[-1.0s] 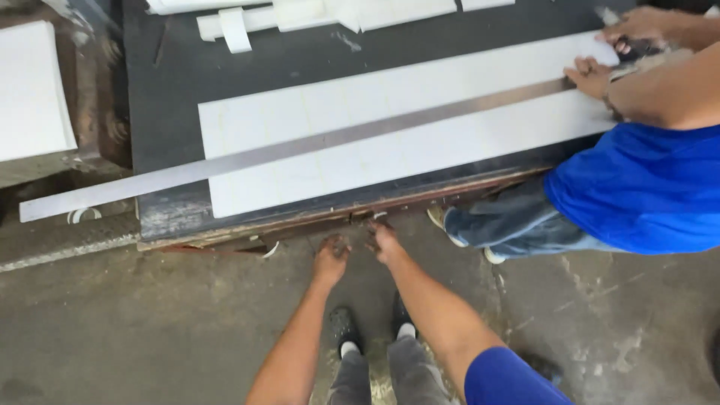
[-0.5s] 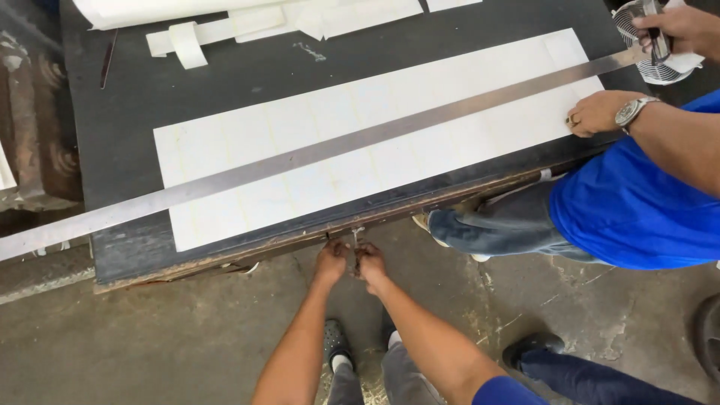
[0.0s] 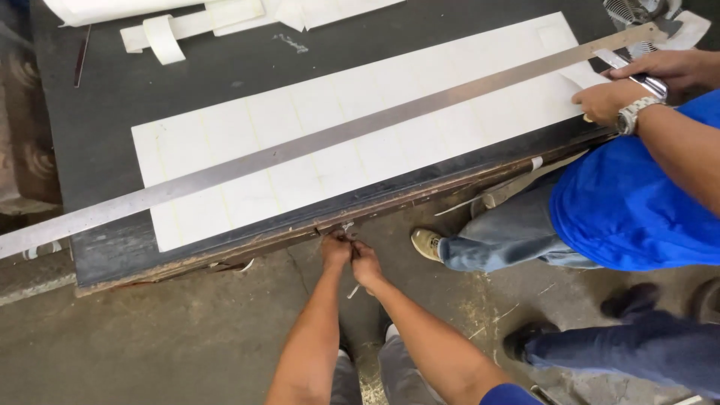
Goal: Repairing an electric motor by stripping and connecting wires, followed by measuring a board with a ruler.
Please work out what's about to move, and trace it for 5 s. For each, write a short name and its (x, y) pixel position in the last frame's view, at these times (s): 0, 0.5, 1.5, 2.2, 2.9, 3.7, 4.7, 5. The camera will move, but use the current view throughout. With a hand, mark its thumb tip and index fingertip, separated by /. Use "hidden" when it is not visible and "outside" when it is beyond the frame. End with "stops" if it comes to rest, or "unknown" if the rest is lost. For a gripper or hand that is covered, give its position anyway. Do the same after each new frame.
wide wooden drawer: (343, 228) (354, 227) (380, 236) (381, 239) (383, 230) (364, 244) (353, 226) (347, 221)
left hand: (348, 236)/(348, 236) (353, 251)/(356, 251) (372, 286)/(375, 285) (347, 267)/(348, 262) (327, 236)/(321, 223) (241, 294)/(245, 284) (209, 286)/(192, 272) (241, 280)/(227, 265)
right hand: (352, 248)/(346, 250) (357, 265)/(349, 270) (381, 299)/(374, 300) (409, 270)/(407, 263) (417, 264)/(418, 253) (409, 248)/(415, 245) (430, 211)/(441, 192) (422, 214)/(429, 198)

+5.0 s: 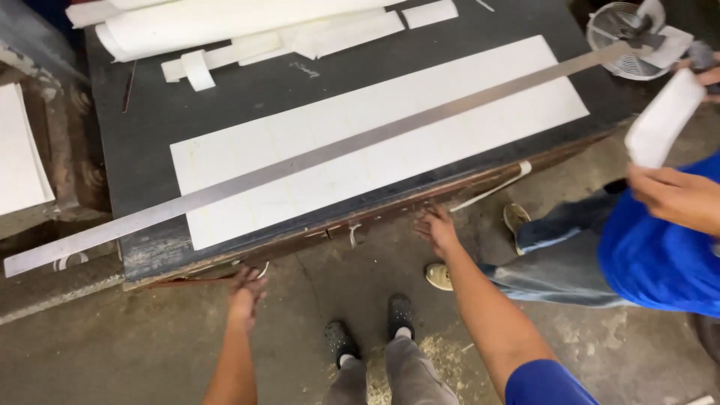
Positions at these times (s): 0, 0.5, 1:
wide wooden drawer: (354, 226) (349, 243) (349, 243)
left hand: (260, 282)/(247, 269) (305, 311)/(300, 295) outside
right hand: (422, 217)/(429, 203) (371, 312)/(363, 301) outside

